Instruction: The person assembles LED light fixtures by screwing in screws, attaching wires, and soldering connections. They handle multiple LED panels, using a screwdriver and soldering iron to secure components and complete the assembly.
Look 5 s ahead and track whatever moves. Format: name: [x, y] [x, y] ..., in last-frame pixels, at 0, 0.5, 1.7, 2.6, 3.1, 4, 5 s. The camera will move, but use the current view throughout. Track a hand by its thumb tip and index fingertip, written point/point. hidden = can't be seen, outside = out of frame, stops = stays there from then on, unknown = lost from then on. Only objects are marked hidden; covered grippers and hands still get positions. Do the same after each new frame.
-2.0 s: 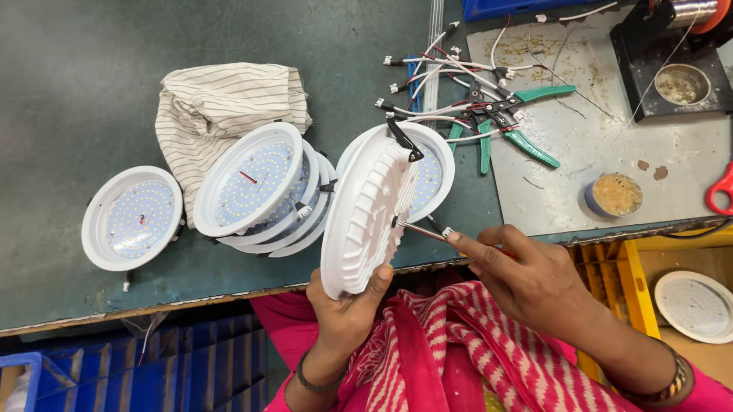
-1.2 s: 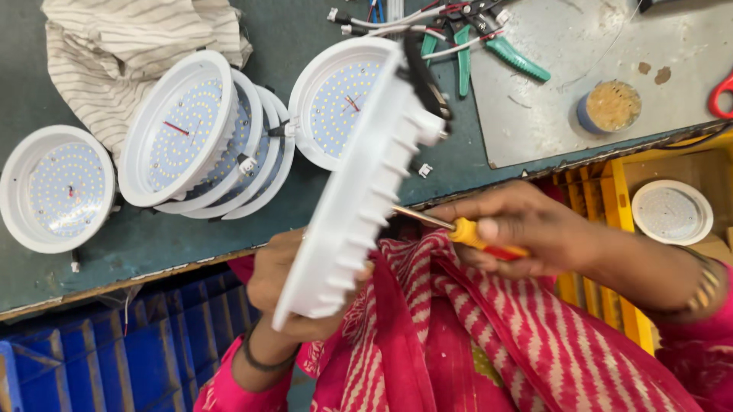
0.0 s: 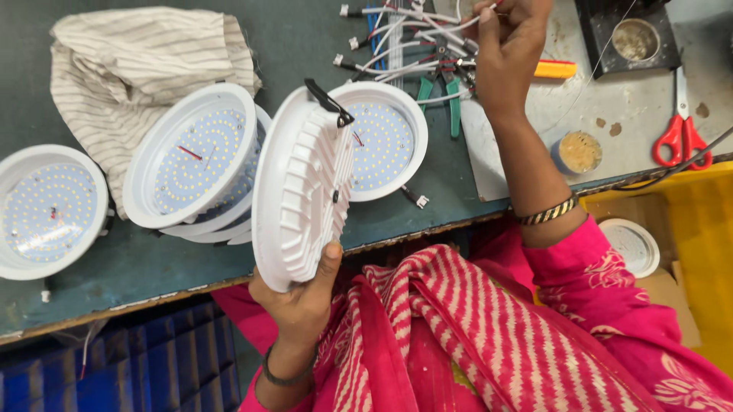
round white LED light fixture: [302, 189] [311, 185] [364, 188] [438, 215] [441, 217] [426, 217] [394, 187]
short wire with white connector: [490, 11] [414, 195] [419, 209] hidden hidden hidden hidden
left hand: [331, 249]/[308, 228] [338, 245]/[322, 224] [383, 253]/[377, 233] [416, 283]/[437, 252] [412, 282]/[435, 253] [395, 270]/[413, 243] [392, 247]/[400, 212]
right hand: [485, 1]/outside [425, 186]/[416, 182] [405, 207]/[410, 206] [477, 206]/[447, 197] [498, 209]/[457, 202] [424, 185]/[422, 163] [482, 241]/[471, 237]

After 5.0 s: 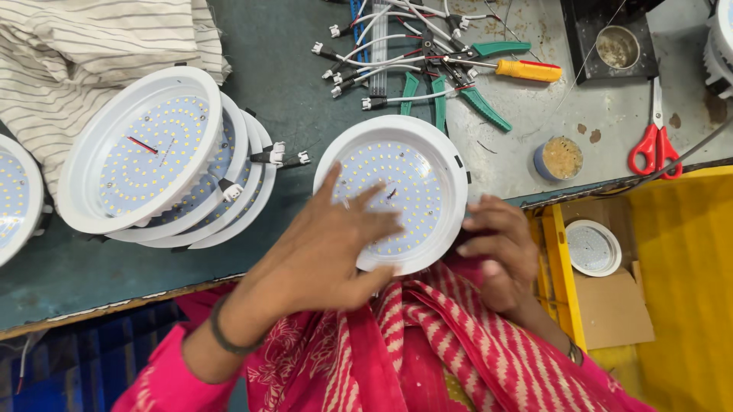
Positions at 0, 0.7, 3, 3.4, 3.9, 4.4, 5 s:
round white LED light fixture: [391, 195] [409, 176] [413, 180] [408, 195] [414, 196] [427, 192] [415, 189]
small blue tin of flux: [559, 159] [559, 159] [559, 159] [559, 159] [559, 159] [586, 162] [449, 189]
left hand: [387, 262]/[397, 224] [414, 178]/[406, 177] unknown
right hand: [482, 257]/[469, 251] [404, 264]/[405, 244] [419, 253]/[426, 254] [419, 254]/[429, 255] [492, 239]/[514, 227] [560, 177]/[669, 134] [445, 214]/[490, 152]

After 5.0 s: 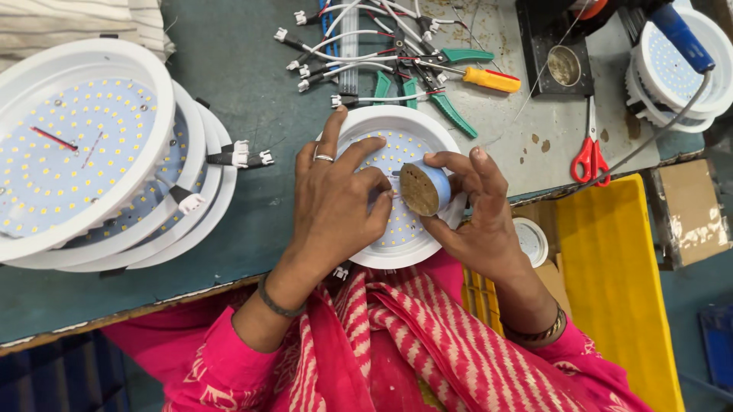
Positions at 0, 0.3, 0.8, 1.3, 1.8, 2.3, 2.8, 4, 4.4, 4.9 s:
small blue tin of flux: [424, 188] [418, 191] [432, 184] [542, 169] [520, 161] stops
blue-handled soldering iron: [673, 29] [673, 29] [673, 29] [673, 29] [691, 43] [707, 58] [689, 160] [561, 208] [544, 213] [647, 188]
right hand: [418, 213]/[477, 151] [417, 216]/[467, 158] [428, 209]/[492, 153] [519, 191]/[638, 168] [502, 181]/[582, 147] [670, 45]/[686, 41] [720, 172]/[697, 172] [582, 208]/[580, 200] [554, 215]/[549, 210] [672, 193]/[657, 194]

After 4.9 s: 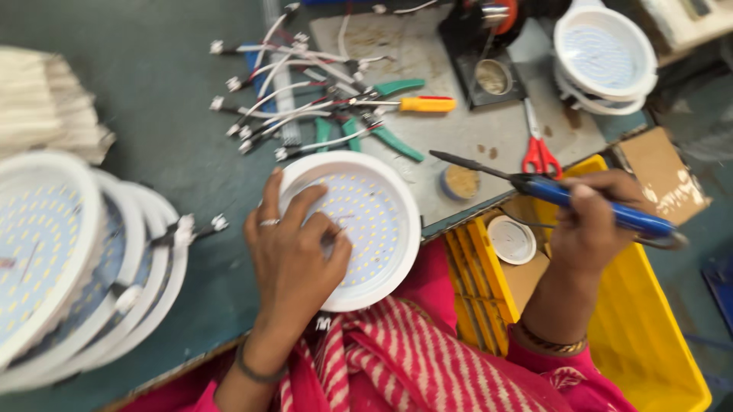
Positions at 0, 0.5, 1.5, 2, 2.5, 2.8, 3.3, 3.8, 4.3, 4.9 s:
blue-handled soldering iron: [554, 193] [522, 188] [517, 184] [537, 184] [474, 218] [476, 218] [471, 223] [492, 216] [485, 195] [434, 188]
left hand: [338, 235]/[330, 236] [339, 234]/[331, 234] [339, 235]/[333, 233] [337, 238]/[331, 238] [336, 234]/[329, 232] [336, 234]/[329, 233] [335, 233]/[329, 233] [335, 234]/[329, 232] [365, 329]/[342, 301] [359, 154]/[368, 137]
right hand: [584, 190]/[574, 192] [527, 184]/[521, 184] [530, 178]/[522, 178] [571, 170]/[554, 177] [510, 203]/[498, 203] [514, 206]/[502, 203] [510, 211]/[500, 207] [538, 202]/[524, 201] [529, 194]/[505, 185] [440, 231]/[441, 181]

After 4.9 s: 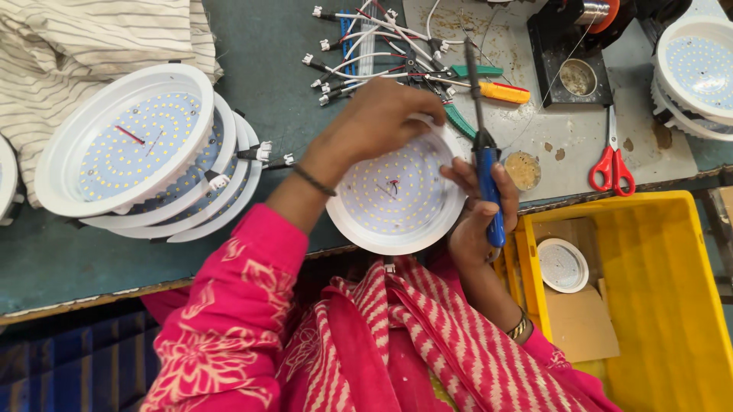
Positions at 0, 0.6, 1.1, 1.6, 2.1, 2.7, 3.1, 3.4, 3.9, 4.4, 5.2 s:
round white LED light fixture: [394, 185] [393, 188] [402, 188] [412, 185] [409, 187] [408, 186] [400, 188] [400, 187] [402, 186] stops
small blue tin of flux: [521, 172] [521, 172] [521, 172] [521, 172] [526, 170] [458, 195] [435, 194] [434, 194] [527, 165] [535, 168] [537, 165]
blue-handled soldering iron: [487, 162] [480, 193] [501, 187] [605, 163] [580, 152] [526, 154] [477, 162] [476, 163] [610, 148] [607, 160] [550, 211]
left hand: [424, 131]/[435, 117] [395, 185]/[390, 172] [393, 190]/[393, 166] [410, 203]/[413, 194] [412, 196]/[405, 189] [399, 198]/[398, 194] [396, 196]/[395, 194] [396, 198]/[395, 194] [393, 194]/[389, 196] [393, 191]/[386, 194] [402, 190]/[397, 188]
right hand: [485, 213]/[496, 169] [466, 243]/[476, 214] [474, 239]/[488, 212] [561, 202]/[576, 184] [507, 189]/[559, 163] [445, 221]/[497, 187] [422, 217]/[449, 193] [422, 215]/[448, 191] [498, 182]/[567, 171] [517, 177]/[573, 169] [561, 215]/[556, 209]

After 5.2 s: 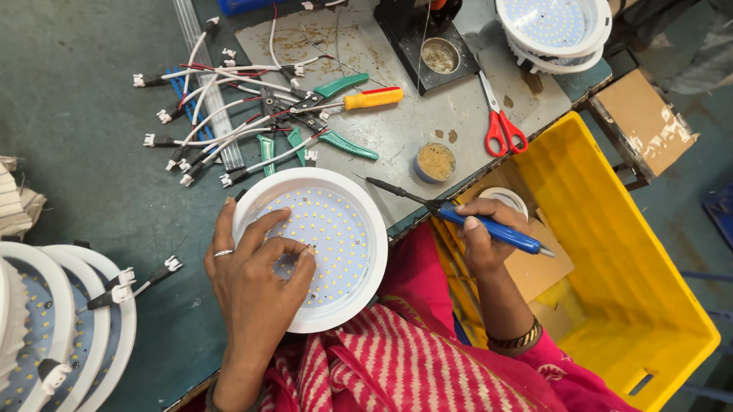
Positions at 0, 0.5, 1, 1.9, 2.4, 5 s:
round white LED light fixture: [308, 248] [311, 249] [308, 250] [307, 246] [306, 247] outside
blue-handled soldering iron: [460, 215] [461, 208] [490, 183] [447, 220] [450, 220] [414, 103]
left hand: [307, 256]/[300, 256] [308, 257]/[302, 257] [305, 257]/[300, 254] [299, 256]/[293, 258] [298, 256]/[293, 258] outside
right hand: [470, 218]/[464, 211] [475, 203]/[465, 197] [509, 172]/[500, 178] [474, 212]/[463, 210] [479, 209]/[467, 208] [504, 178]/[482, 161]

